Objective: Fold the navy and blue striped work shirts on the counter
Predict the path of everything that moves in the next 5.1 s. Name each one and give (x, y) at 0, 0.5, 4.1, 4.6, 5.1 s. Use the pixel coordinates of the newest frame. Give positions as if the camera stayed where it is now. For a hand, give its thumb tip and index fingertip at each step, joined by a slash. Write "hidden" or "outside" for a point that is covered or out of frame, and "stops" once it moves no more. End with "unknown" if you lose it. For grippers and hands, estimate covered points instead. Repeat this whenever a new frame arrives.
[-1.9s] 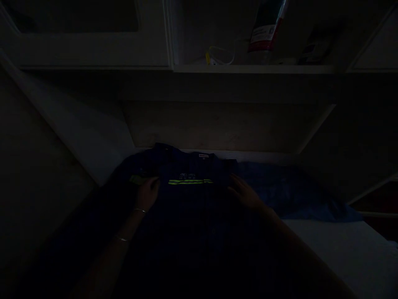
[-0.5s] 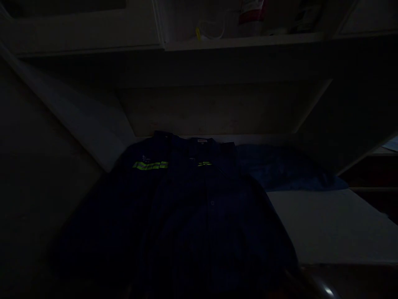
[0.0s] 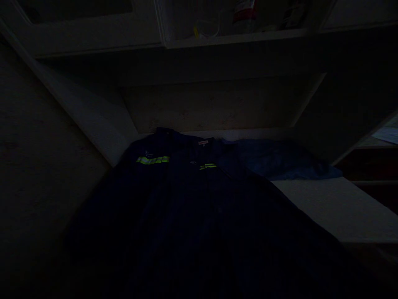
navy work shirt with reflective stripe: hidden (210, 191) (264, 152) (261, 155) (261, 155)
navy work shirt with reflective stripe: (127, 195) (127, 195) (127, 195) (127, 195) (169, 201)

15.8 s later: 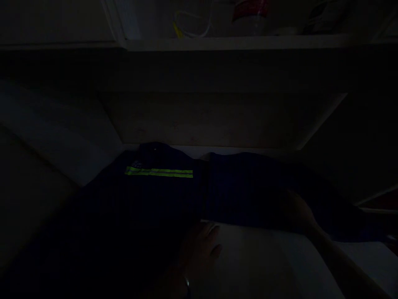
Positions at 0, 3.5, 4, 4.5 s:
navy work shirt with reflective stripe: (255, 191) (302, 208) stops
navy work shirt with reflective stripe: (143, 216) (182, 226) stops
left hand: (219, 245)/(219, 228) (115, 180)/(113, 176) (146, 188)/(147, 182) (147, 188)/(147, 181)

